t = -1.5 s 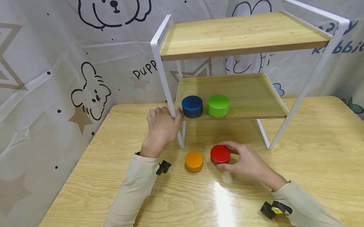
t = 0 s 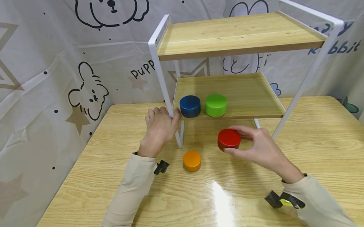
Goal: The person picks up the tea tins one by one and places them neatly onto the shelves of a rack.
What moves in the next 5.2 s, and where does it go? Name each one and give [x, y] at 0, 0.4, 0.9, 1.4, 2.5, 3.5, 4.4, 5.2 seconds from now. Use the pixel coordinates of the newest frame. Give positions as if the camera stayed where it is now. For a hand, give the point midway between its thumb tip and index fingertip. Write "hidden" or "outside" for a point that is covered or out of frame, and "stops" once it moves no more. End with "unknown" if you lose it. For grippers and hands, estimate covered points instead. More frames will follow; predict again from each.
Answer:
red round tea tin: [229, 140] [230, 139] [231, 137] [234, 135] [240, 122] [245, 108] [242, 103] [241, 104]
right hand: [225, 139] [226, 139] [228, 137] [230, 134] [236, 121] [241, 108] [237, 103] [235, 104]

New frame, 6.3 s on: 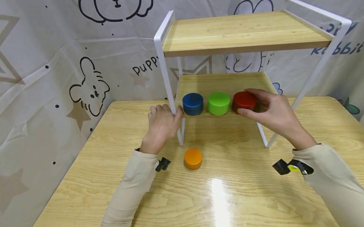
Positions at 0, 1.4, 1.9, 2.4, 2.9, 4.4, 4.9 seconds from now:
right hand: [239, 102] [247, 104] [253, 109] [264, 114] [258, 128] [203, 152] [193, 153]

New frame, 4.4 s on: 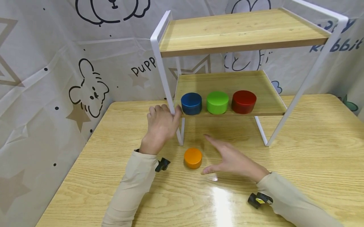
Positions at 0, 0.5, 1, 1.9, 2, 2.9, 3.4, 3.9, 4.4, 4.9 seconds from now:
orange round tea tin: [193, 158] [193, 158] [192, 157] [193, 157] [193, 157] [194, 158] [197, 154] [203, 146] [206, 145] [207, 145]
right hand: [202, 151] [193, 152] [191, 154] [191, 156] [191, 156] [191, 157] [193, 153] [200, 146] [203, 143] [204, 144]

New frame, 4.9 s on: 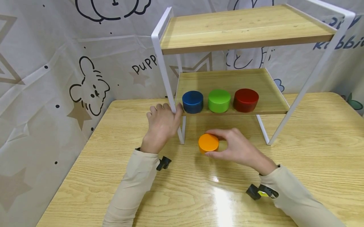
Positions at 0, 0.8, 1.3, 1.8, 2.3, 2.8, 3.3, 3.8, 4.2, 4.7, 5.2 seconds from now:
orange round tea tin: [208, 144] [214, 141] [218, 138] [225, 134] [231, 130] [233, 128] [233, 128] [236, 127] [236, 128] [238, 127] [250, 128]
right hand: [205, 143] [210, 140] [214, 137] [219, 133] [225, 129] [228, 127] [228, 127] [230, 126] [230, 126] [232, 126] [244, 126]

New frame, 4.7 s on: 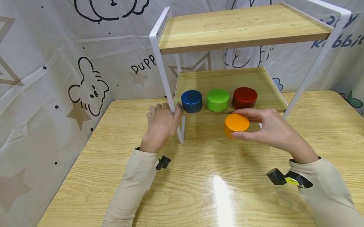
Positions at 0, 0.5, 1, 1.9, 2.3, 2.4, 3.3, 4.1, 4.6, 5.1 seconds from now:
orange round tea tin: [237, 126] [248, 127] [256, 124] [270, 115] [278, 105] [277, 103] [270, 99] stops
right hand: [231, 125] [243, 125] [252, 122] [265, 111] [272, 104] [271, 102] [266, 97] [265, 97] [264, 99] [275, 97]

